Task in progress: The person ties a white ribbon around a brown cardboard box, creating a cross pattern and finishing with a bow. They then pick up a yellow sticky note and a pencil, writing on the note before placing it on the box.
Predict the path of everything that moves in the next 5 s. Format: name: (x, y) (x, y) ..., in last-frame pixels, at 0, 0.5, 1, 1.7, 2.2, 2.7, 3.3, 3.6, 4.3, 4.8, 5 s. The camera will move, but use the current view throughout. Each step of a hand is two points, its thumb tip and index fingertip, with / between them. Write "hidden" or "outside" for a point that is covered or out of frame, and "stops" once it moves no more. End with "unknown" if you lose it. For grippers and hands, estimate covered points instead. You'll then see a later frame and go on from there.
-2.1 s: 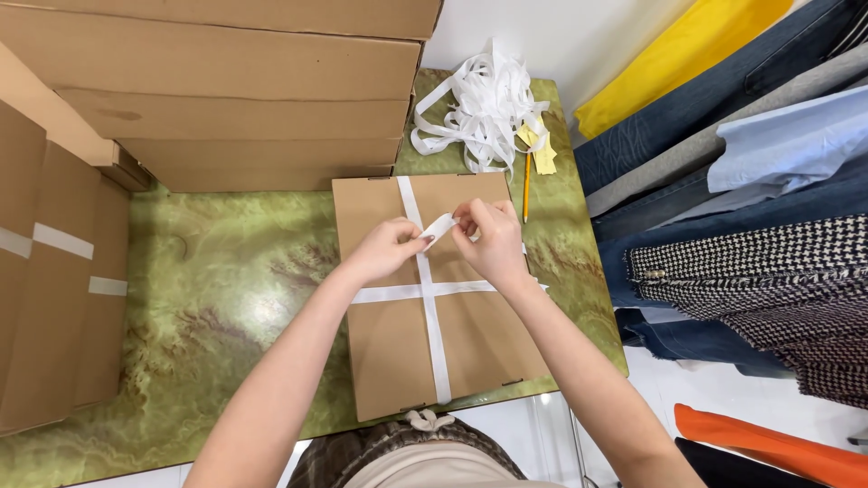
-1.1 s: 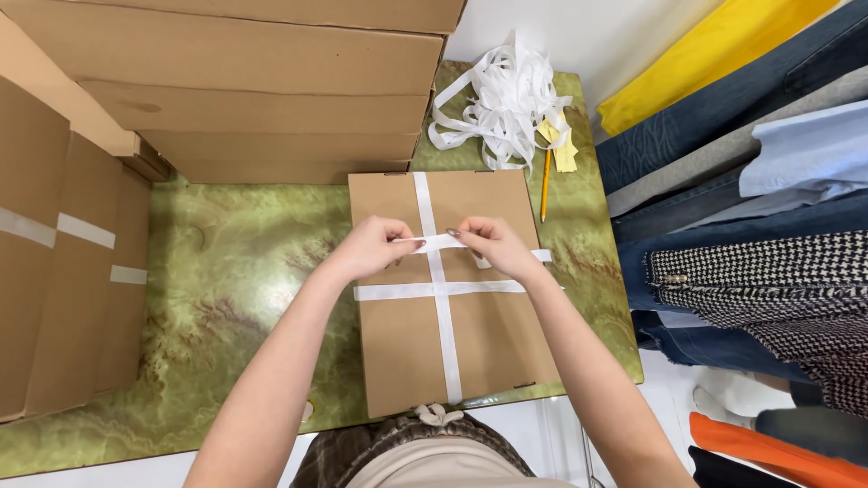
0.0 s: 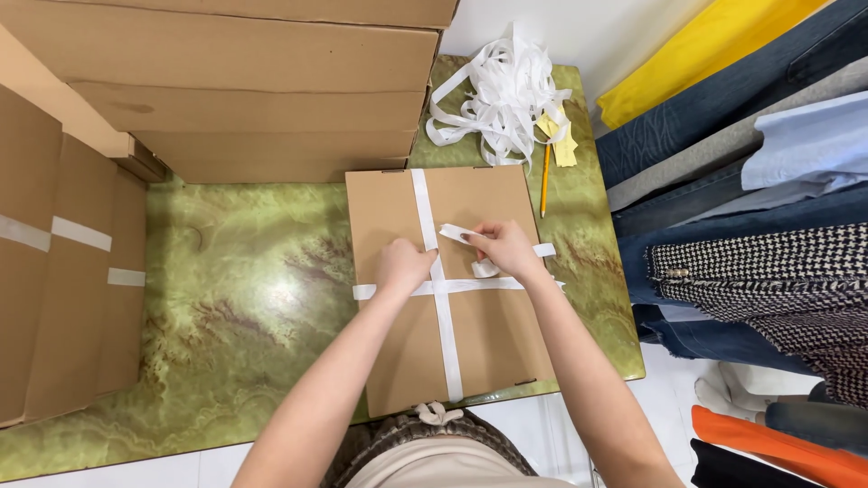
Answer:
left hand: (437, 256)/(428, 267) (436, 259)/(427, 261) (441, 260)/(430, 259) (442, 259)/(434, 263) (434, 255)/(426, 260) (436, 253)/(429, 262) (416, 228)/(407, 238) (414, 226)/(406, 233) (384, 220)/(387, 225) (323, 232)/(326, 240) (321, 237)/(325, 243)
right hand: (469, 241)/(466, 246) (477, 245)/(471, 245) (476, 244)/(470, 247) (473, 243)/(467, 245) (465, 242)/(459, 243) (442, 238)/(437, 243) (436, 229)/(433, 236) (433, 230)/(431, 234) (438, 236)/(435, 229) (436, 225)/(435, 216) (421, 224)/(418, 200)

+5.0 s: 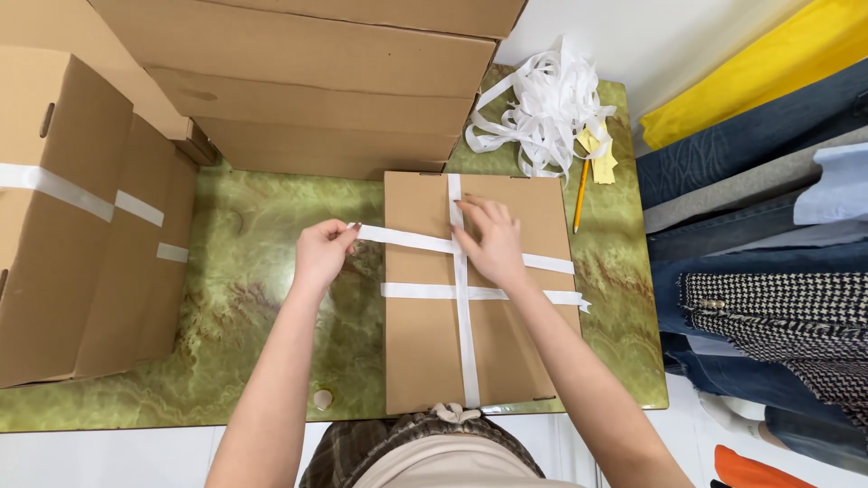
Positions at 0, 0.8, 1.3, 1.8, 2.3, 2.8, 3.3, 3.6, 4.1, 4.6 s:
white ribbon: (461, 268) (463, 278) (457, 277) (466, 274) (479, 275) (493, 291) (484, 280) (472, 278) (478, 283) (480, 285)
left hand: (357, 233)/(360, 239) (340, 243)/(343, 248) (329, 243)/(331, 252) (354, 216)/(358, 224) (485, 239)/(482, 219) (503, 257)/(502, 235) (482, 230)/(489, 239) (472, 226)/(482, 234) (468, 235)/(461, 253) (465, 250)/(474, 239)
right hand: (456, 230)/(455, 206) (444, 241)/(444, 210) (444, 242)/(445, 210) (446, 246)/(452, 200) (495, 229)/(495, 258) (506, 243)/(509, 266) (612, 271)/(608, 263) (610, 302)/(597, 312) (623, 284)/(624, 293) (519, 249)/(517, 268)

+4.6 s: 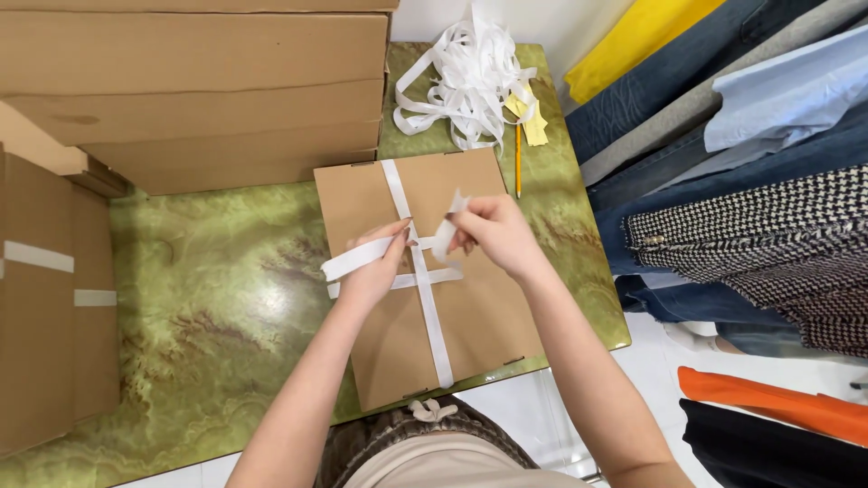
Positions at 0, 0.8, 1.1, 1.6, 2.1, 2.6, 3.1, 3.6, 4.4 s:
white ribbon: (420, 266) (413, 264) (412, 264) (406, 264) (405, 265) (401, 262) stops
left hand: (402, 233)/(409, 221) (400, 259)/(392, 242) (409, 259)/(392, 237) (409, 246)/(410, 237) (403, 255)/(407, 250) (392, 253)/(384, 228) (383, 255)/(349, 208) (383, 252)/(378, 234) (395, 260)/(396, 248)
right hand: (448, 222)/(450, 241) (394, 212)/(395, 229) (391, 212)/(391, 231) (377, 196)/(379, 217) (372, 237)/(382, 247) (386, 218)/(386, 217) (417, 267)/(406, 265) (413, 271)/(403, 246) (402, 261)/(401, 258)

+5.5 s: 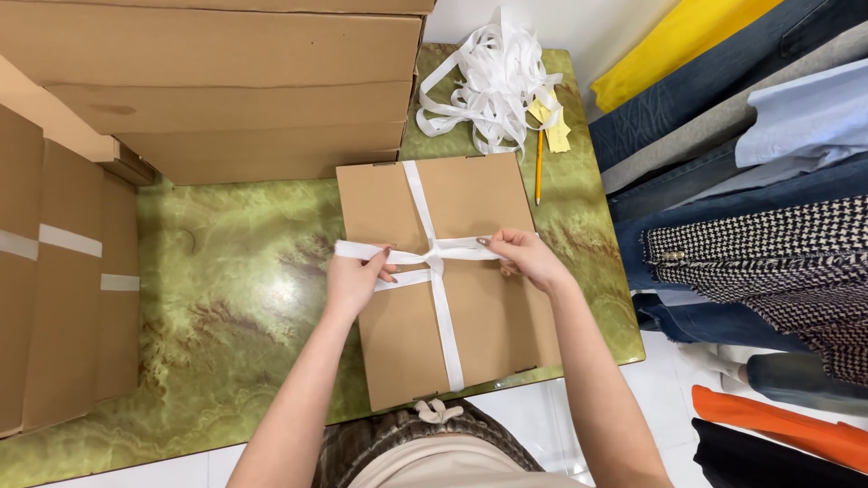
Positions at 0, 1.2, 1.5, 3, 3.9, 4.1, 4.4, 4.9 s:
left hand: (388, 253)/(395, 257) (337, 260)/(337, 272) (340, 247)/(340, 260) (399, 250)/(420, 214) (440, 257)/(434, 246) (436, 244)/(435, 248) (437, 234)/(441, 251) (439, 235)/(441, 252)
right hand: (487, 245)/(493, 252) (546, 246)/(548, 246) (546, 234)/(548, 233) (423, 240)/(422, 242) (431, 234)/(431, 236) (432, 237)/(431, 240) (465, 250)/(461, 229) (473, 254)/(474, 247)

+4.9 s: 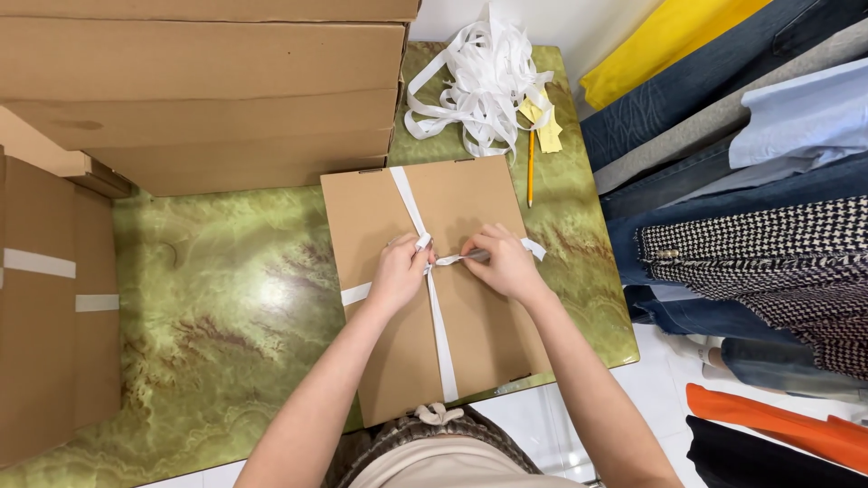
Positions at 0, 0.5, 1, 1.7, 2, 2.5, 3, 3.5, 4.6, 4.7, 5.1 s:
left hand: (431, 247)/(433, 265) (442, 255)/(441, 277) (447, 252)/(446, 275) (429, 246)/(432, 261) (436, 242)/(439, 259) (433, 250)/(440, 263) (433, 247)/(442, 259) (435, 244)/(439, 256) (427, 254)/(425, 260) (426, 256)/(423, 261) (432, 268)/(422, 267)
right hand: (466, 264)/(467, 258) (469, 256)/(468, 248) (448, 231)/(446, 227) (461, 237)/(457, 254) (459, 243)/(443, 245) (442, 248)/(439, 251) (440, 247)/(436, 255) (443, 247)/(435, 255) (437, 259)/(442, 244) (443, 256)/(442, 248) (443, 242)/(441, 249)

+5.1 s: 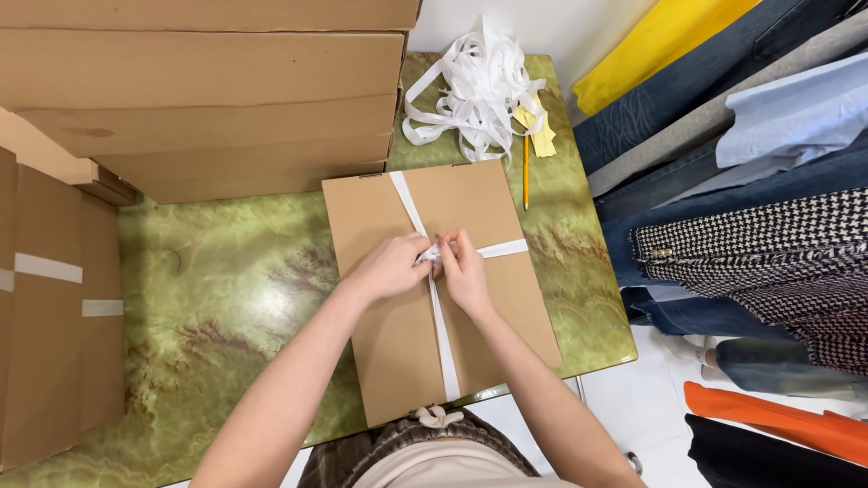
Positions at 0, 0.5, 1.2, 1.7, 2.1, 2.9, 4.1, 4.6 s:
left hand: (430, 266)/(420, 265) (421, 262)/(421, 263) (424, 268)/(431, 264) (425, 269)/(428, 266) (429, 268)/(425, 272) (426, 260)/(419, 273) (380, 257)/(386, 252) (368, 294)/(342, 294)
right hand: (440, 241)/(438, 248) (434, 242)/(432, 250) (436, 251)/(431, 253) (432, 248)/(428, 248) (428, 246)/(424, 241) (435, 272)/(439, 274) (484, 272)/(489, 264) (510, 281)/(528, 287)

